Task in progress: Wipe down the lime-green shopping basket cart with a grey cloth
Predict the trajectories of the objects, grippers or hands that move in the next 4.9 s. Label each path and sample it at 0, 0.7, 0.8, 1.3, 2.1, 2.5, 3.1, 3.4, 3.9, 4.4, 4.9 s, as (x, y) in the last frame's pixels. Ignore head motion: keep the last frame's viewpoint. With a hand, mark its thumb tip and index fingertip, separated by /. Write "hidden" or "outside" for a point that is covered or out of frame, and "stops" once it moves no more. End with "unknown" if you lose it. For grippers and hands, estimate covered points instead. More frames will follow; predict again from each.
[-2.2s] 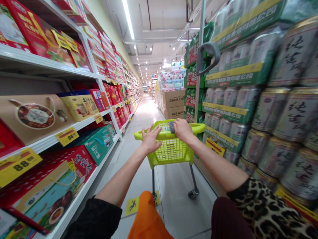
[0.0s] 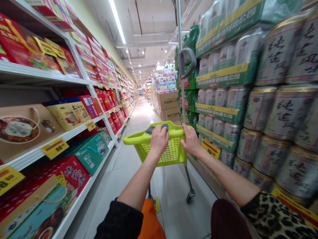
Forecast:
grey cloth: (156, 129) (167, 128) (169, 128) (153, 130) (156, 130) (160, 127) (156, 129) (131, 136) (152, 128) (155, 127) (145, 130)
left hand: (167, 132)/(167, 129) (181, 133)/(181, 130) (183, 133)/(183, 130) (164, 133)/(164, 130) (166, 136)/(167, 131) (163, 127)/(164, 121) (171, 133)/(169, 127) (148, 131)/(146, 129) (162, 129)/(161, 127) (171, 129)/(168, 126) (160, 131)/(158, 127)
right hand: (183, 139)/(182, 124) (184, 139)/(183, 124) (186, 139)/(185, 124) (184, 139)/(182, 126) (173, 140)/(170, 129) (164, 134)/(159, 128) (176, 126)/(171, 120) (176, 130)/(173, 123) (178, 134)/(176, 122) (179, 135)/(178, 121) (177, 138)/(175, 125)

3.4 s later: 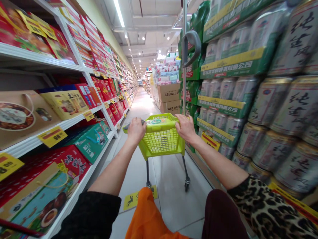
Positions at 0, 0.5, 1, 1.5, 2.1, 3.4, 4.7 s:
lime-green shopping cart: (162, 137) (162, 137) (160, 137) (161, 138) (161, 137) (158, 142) (157, 143)
grey cloth: (130, 127) (151, 120) (155, 119) (145, 121) (136, 124) (159, 132) (180, 133)
left hand: (148, 122)/(145, 120) (162, 121)/(161, 118) (171, 121)/(169, 118) (160, 123)/(158, 118) (138, 125)/(138, 123) (156, 135)/(157, 131) (178, 136)/(178, 132)
right hand: (177, 123)/(174, 115) (179, 126)/(177, 114) (180, 128)/(179, 113) (178, 130)/(176, 117) (179, 131)/(176, 119) (182, 124)/(176, 122) (188, 129)/(184, 123)

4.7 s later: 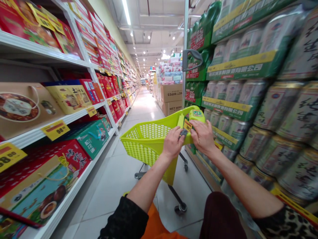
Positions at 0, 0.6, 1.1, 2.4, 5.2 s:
lime-green shopping cart: (160, 142) (160, 142) (159, 143) (166, 145) (172, 137)
grey cloth: (183, 133) (177, 133) (176, 134) (152, 146) hidden
left hand: (181, 136)/(182, 132) (175, 136)/(176, 131) (176, 135)/(177, 132) (152, 147)/(153, 144) unknown
right hand: (192, 130)/(188, 123) (193, 133)/(189, 125) (182, 140)/(178, 133) (193, 137)/(190, 132) (206, 145)/(200, 136)

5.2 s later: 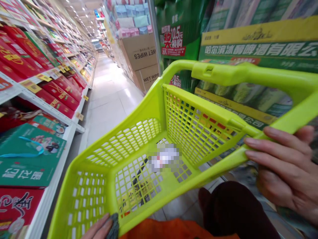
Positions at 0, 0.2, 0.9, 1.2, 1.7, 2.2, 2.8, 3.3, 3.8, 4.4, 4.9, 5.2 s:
lime-green shopping cart: (161, 153) (163, 160) (166, 194) (147, 197) (149, 180) (155, 180) (155, 181) outside (158, 178) (154, 168) (158, 169) (159, 172)
grey cloth: hidden (130, 218) (134, 206) (168, 164) (132, 169) (159, 167) (141, 170) outside (279, 108) (247, 107) (170, 156) (189, 144)
right hand: (261, 168)/(251, 154) (264, 167)/(254, 156) (248, 167)/(233, 147) (220, 178)/(205, 157) (210, 152)/(197, 135) (225, 151)/(211, 135) (215, 159)/(204, 138) outside (266, 127)/(265, 97) (247, 125)/(233, 110) (181, 167)/(165, 159) (194, 159)/(180, 147)

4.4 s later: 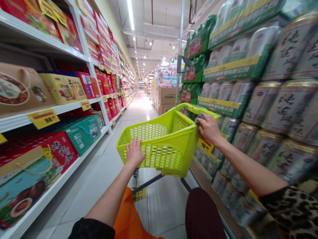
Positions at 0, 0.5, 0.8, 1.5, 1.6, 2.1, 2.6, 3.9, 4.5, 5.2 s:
grey cloth: (200, 119) (171, 131) (179, 128) (172, 130) (160, 136) (174, 130) (138, 142) (171, 133) (195, 129) (204, 123)
left hand: (143, 151)/(141, 140) (143, 152)/(141, 140) (142, 155)/(140, 141) (136, 155)/(133, 142) (136, 156)/(134, 141) (128, 157)/(124, 143) (123, 162)/(117, 147) (149, 155)/(149, 140) stops
right hand: (200, 125)/(197, 120) (174, 137)/(169, 133) (180, 135)/(176, 129) (174, 135)/(170, 131) (162, 139)/(157, 136) (175, 136)/(170, 131) (142, 147)/(136, 144) (174, 139)/(169, 134) (193, 130)/(191, 124) (204, 123)/(203, 119)

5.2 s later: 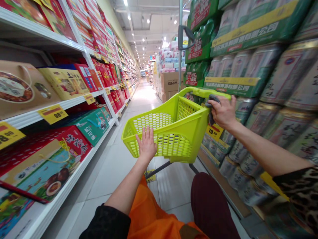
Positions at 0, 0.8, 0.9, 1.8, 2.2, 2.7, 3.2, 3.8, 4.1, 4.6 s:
grey cloth: (212, 106) (176, 116) (171, 118) (211, 94) (177, 119) (213, 101) (188, 113) (159, 127) (174, 121) (144, 131)
left hand: (154, 144)/(152, 128) (175, 134)/(175, 129) (171, 126)/(180, 124) (158, 135)/(151, 125) (152, 139)/(147, 128) (152, 140)/(147, 129) (149, 141)/(144, 128) (145, 145)/(142, 129) (138, 148)/(132, 133) (133, 151)/(125, 137)
right hand: (212, 106)/(210, 102) (178, 117)/(174, 112) (172, 120)/(168, 117) (208, 103)/(204, 99) (177, 124)/(174, 122) (207, 107)/(208, 100) (189, 120)/(184, 118) (162, 133)/(156, 129) (175, 126)/(170, 123) (148, 137)/(142, 134)

